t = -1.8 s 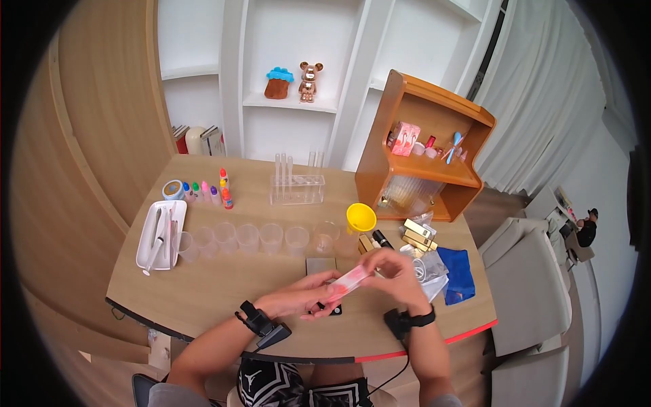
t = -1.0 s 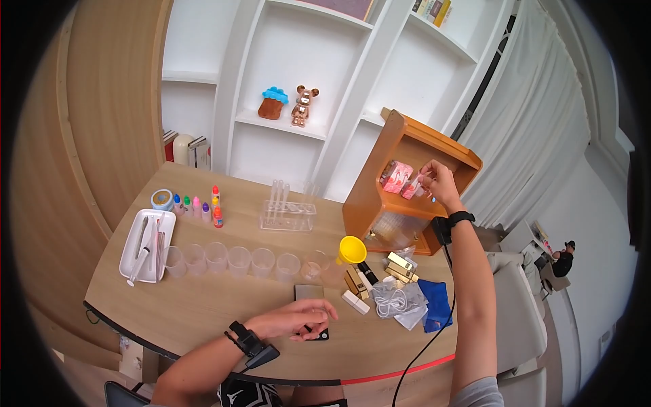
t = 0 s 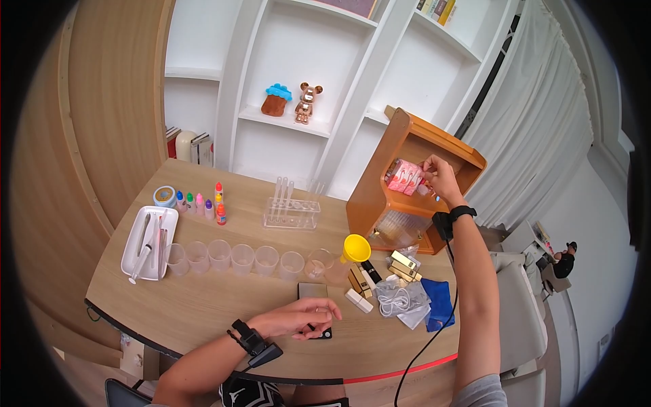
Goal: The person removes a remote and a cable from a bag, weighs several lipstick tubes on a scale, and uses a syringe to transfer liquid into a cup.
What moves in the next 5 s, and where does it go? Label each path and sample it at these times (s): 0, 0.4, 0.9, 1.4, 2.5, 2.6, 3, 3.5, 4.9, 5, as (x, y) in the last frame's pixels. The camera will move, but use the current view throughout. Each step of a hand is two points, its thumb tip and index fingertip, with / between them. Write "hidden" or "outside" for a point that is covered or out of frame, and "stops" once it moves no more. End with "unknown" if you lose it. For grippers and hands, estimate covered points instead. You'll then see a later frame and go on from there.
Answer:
gold lipstick box: (403, 272) (403, 272) (403, 272) (399, 271) (398, 278) (398, 278) (396, 276) (348, 314) (324, 302) (324, 300)
left hand: (332, 315)/(338, 320) (332, 316)/(338, 321) (329, 313)/(331, 318) (328, 307)/(326, 311) (328, 301)/(328, 305) (335, 301)/(328, 305) (330, 303)/(325, 308) (340, 314)/(345, 304) (326, 297)/(335, 303) (328, 301)/(335, 301)
right hand: (423, 174)/(427, 170) (422, 175)/(427, 170) (421, 234)/(420, 233) (403, 279)/(406, 266) (403, 279)/(408, 273) (404, 282)/(410, 275) (401, 284)/(407, 274) (360, 319)/(358, 301) (385, 280)/(386, 270) (389, 276)/(390, 268)

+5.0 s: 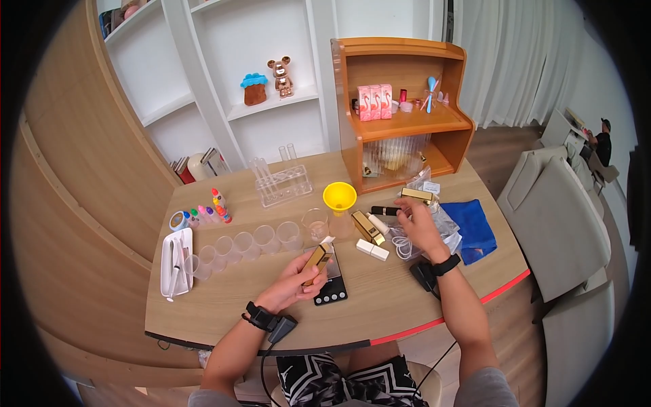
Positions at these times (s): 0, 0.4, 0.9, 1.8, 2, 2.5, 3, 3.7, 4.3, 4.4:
gold lipstick box: (315, 263) (314, 263) (324, 275) (327, 278) (327, 276) (329, 280) (330, 282) (333, 282) (354, 253) (374, 204)
black lipstick tube: (384, 211) (396, 207) (362, 249) (354, 256) hidden hidden hidden hidden hidden hidden
left hand: (316, 263)/(331, 260) (315, 263)/(330, 260) (322, 262)/(343, 270) (325, 265)/(346, 271) (326, 265)/(346, 271) (327, 269)/(348, 275) (330, 272)/(347, 276) (335, 279)/(345, 278) (330, 275)/(342, 267) (328, 274)/(341, 267)
right hand: (399, 214)/(398, 204) (408, 199)/(401, 196) (380, 233)/(369, 230) (367, 246)/(361, 243) (365, 256)/(355, 252) (355, 269)/(346, 259) (352, 272)/(344, 260) (352, 274)/(350, 267) (375, 245)/(376, 236) (396, 197)/(400, 187)

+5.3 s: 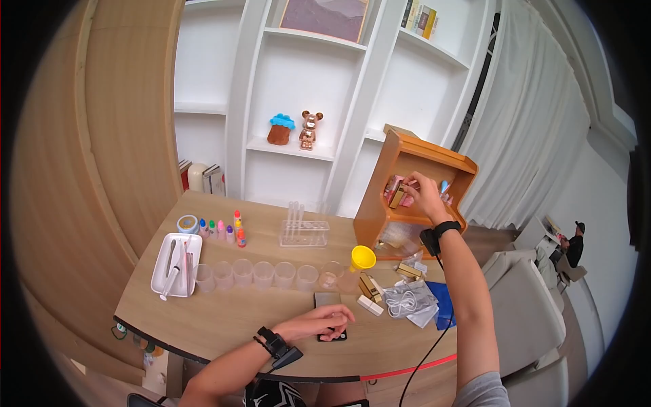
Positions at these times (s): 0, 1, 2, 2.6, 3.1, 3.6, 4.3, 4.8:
left hand: (346, 318)/(352, 322) (347, 321)/(352, 325) (349, 323)/(353, 327) (349, 324)/(353, 328) (349, 325)/(353, 328) (348, 325)/(354, 329) (344, 316)/(347, 319) (341, 310)/(343, 311)
right hand: (406, 189)/(407, 182) (405, 191)/(409, 180) (405, 189)/(407, 182) (402, 188)/(409, 183) (403, 189)/(407, 184) (403, 189)/(410, 180) (422, 257)/(423, 250) (423, 272)/(424, 263)

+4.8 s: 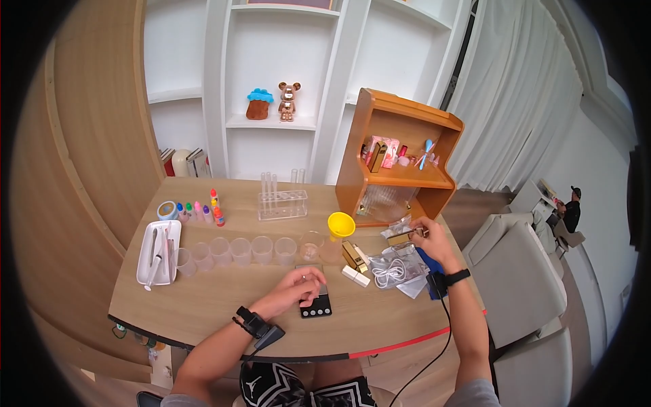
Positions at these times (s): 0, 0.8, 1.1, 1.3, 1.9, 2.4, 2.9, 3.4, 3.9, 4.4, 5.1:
gold lipstick box: (403, 238) (308, 275) (306, 270) (306, 271) (311, 281) (309, 277) (308, 274) (308, 278) (311, 281) stops
white square lipstick tube: (356, 276) (356, 276) (353, 274) (348, 270) (338, 264) (338, 260) (342, 269) (346, 263) (343, 265) stops
left hand: (319, 283)/(323, 285) (309, 269)/(321, 274) (301, 261)/(318, 270) (301, 261)/(318, 271) (315, 274)/(328, 281) (313, 271)/(326, 276) (311, 269)/(322, 273) (310, 271)/(323, 275) (312, 278)/(324, 278) (312, 274)/(321, 279) (315, 279)/(324, 285)
right hand: (410, 238)/(410, 228) (355, 267)/(358, 258) (350, 278)/(352, 269) (352, 269)/(354, 264) (350, 259)/(344, 261) (351, 259)/(348, 256) (348, 268)/(345, 256) (345, 268)/(338, 254) (345, 268)/(342, 258) (347, 267)/(346, 257) (342, 271)/(346, 254)

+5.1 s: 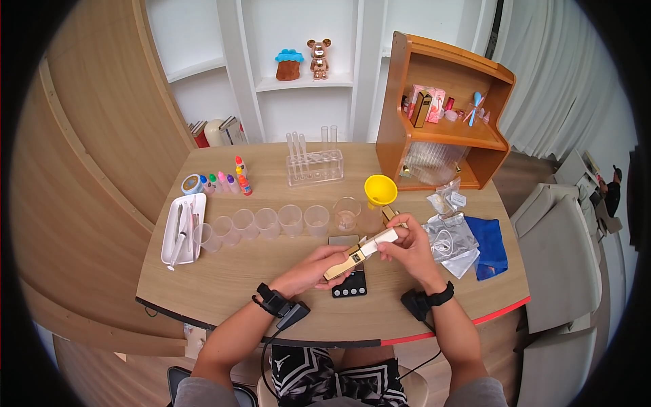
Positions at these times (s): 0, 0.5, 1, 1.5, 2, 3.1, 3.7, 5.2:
gold lipstick box: (344, 265) (343, 263) (344, 262) (345, 266) (345, 267) (347, 269) (345, 271) (431, 113)
left hand: (348, 255)/(359, 261) (347, 249)/(358, 250) (348, 249)/(358, 252) (350, 252)/(360, 256) (351, 255)/(360, 257) (350, 257)/(357, 259) (350, 258)/(356, 261) (352, 270)/(357, 269)
right hand: (380, 246)/(386, 225) (375, 250)/(369, 232) (371, 255)/(367, 245) (369, 257)/(362, 242) (366, 261)/(357, 248) (370, 256)/(358, 250) (365, 259)/(360, 251) (440, 101)/(440, 97)

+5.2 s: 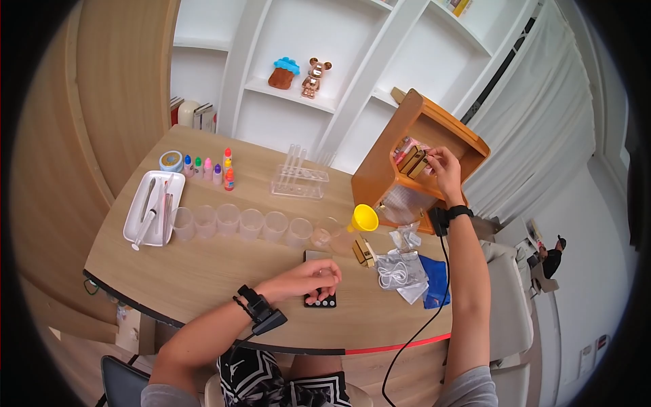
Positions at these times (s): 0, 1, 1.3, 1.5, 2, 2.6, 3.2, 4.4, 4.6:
gold lipstick box: (362, 251) (362, 251) (362, 251) (363, 252) (390, 264) (332, 273) (324, 267) (325, 278) (324, 279)
beige round lipstick tube: (371, 250) (371, 250) (371, 250) (371, 250) (371, 250) (371, 250) (388, 240) (357, 265) (356, 257)
left hand: (336, 282)/(339, 282) (337, 280)/(337, 282) (336, 278)/(336, 279) (335, 276)/(336, 276) (334, 273)/(336, 269) (336, 268)/(344, 277) (329, 255)/(338, 269) (337, 268)/(343, 276) (337, 267)/(343, 277)
right hand: (428, 157)/(429, 154) (435, 190)/(439, 187) (369, 258)/(377, 247) (364, 260)/(373, 249) (397, 271)/(398, 257) (384, 242)/(383, 233) (386, 250)/(390, 230) (363, 260)/(352, 248) (366, 254)/(359, 244)

